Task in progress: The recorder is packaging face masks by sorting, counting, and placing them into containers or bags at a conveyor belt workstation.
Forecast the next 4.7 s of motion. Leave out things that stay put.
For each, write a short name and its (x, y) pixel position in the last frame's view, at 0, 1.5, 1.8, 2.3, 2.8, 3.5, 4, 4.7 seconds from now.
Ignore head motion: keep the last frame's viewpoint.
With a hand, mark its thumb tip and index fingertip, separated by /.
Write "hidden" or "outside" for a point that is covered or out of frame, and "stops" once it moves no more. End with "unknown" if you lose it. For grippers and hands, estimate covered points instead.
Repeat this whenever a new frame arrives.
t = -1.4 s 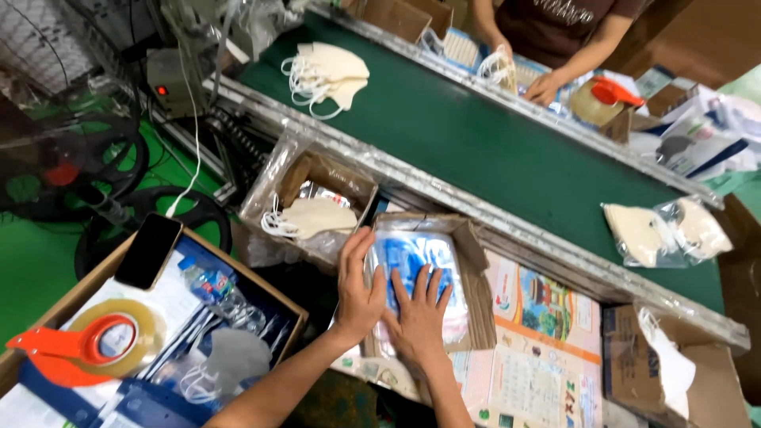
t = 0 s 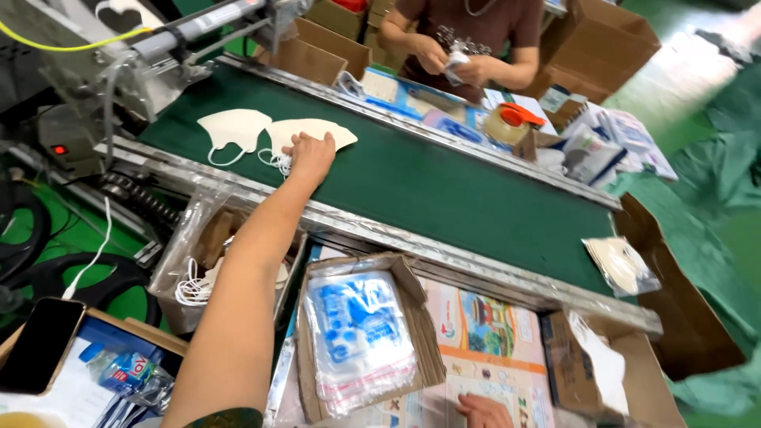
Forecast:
stack of cream face masks: (309, 138) (501, 427) (501, 416) outside (502, 418) (465, 359) (452, 364) outside
clear plastic bag with blue print: (357, 327) (357, 327) (357, 327) (357, 327) (361, 310) (383, 331) (410, 326) (470, 421)
left hand: (319, 153)/(325, 131) outside/(498, 380) outside/(494, 367) outside (389, 323)/(386, 323) (420, 345)/(420, 339) (452, 373)/(466, 334) outside/(501, 410)
right hand: (472, 424)/(466, 420) outside/(501, 414) outside/(491, 409) outside/(491, 397) outside/(497, 414) (447, 375)/(452, 364) (469, 354)/(483, 336) outside

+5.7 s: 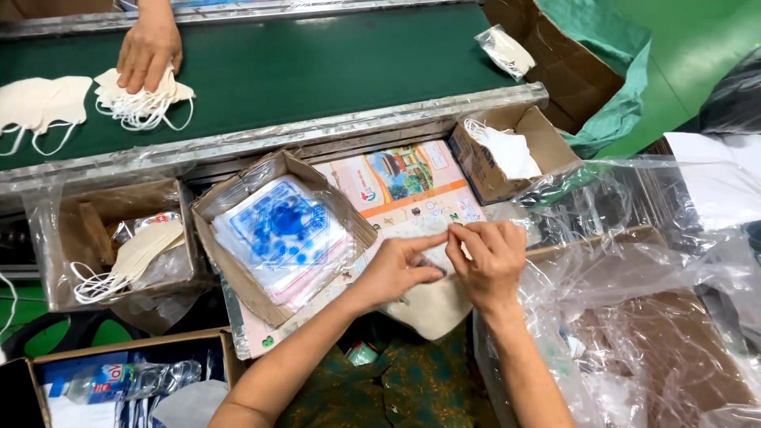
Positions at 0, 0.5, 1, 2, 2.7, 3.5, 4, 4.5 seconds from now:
stack of cream face masks: (430, 297) (439, 278) (449, 286) (409, 102) (480, 64) stops
clear plastic bag with blue print: (430, 281) (441, 267) (447, 280) (406, 95) (482, 65) stops
stack of cream face masks: (43, 105) (43, 105) (43, 105) (43, 105) (43, 105) (43, 105) (43, 105) (17, 107)
left hand: (438, 276)/(448, 236) (434, 260)/(429, 211) (444, 260)/(443, 216) (290, 211)/(285, 198) (271, 263)/(288, 238) (225, 132)/(217, 109) (211, 136)/(202, 110) (152, 120)/(90, 90)
right hand: (452, 232)/(452, 225) (647, 325)/(652, 309) (497, 273)/(495, 236) (447, 139)/(460, 121) (397, 226)/(394, 216) unknown

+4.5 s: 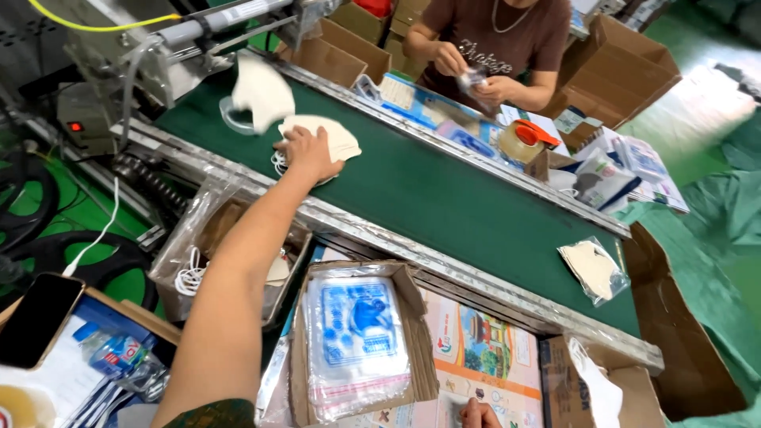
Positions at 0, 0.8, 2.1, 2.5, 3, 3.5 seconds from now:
stack of cream face masks: (320, 140) outside outside (458, 423) outside (479, 382)
clear plastic bag with blue print: (357, 333) (357, 333) (357, 333) (357, 333) (372, 320) (407, 331)
left hand: (338, 166)/(318, 128) (434, 337)/(458, 330) outside/(494, 417) (438, 387)/(448, 370) (404, 311)/(402, 311) (432, 359)/(439, 342)
right hand: (477, 399)/(469, 414) outside/(562, 393) outside/(478, 409) outside/(450, 418) outside (460, 392)/(471, 379)

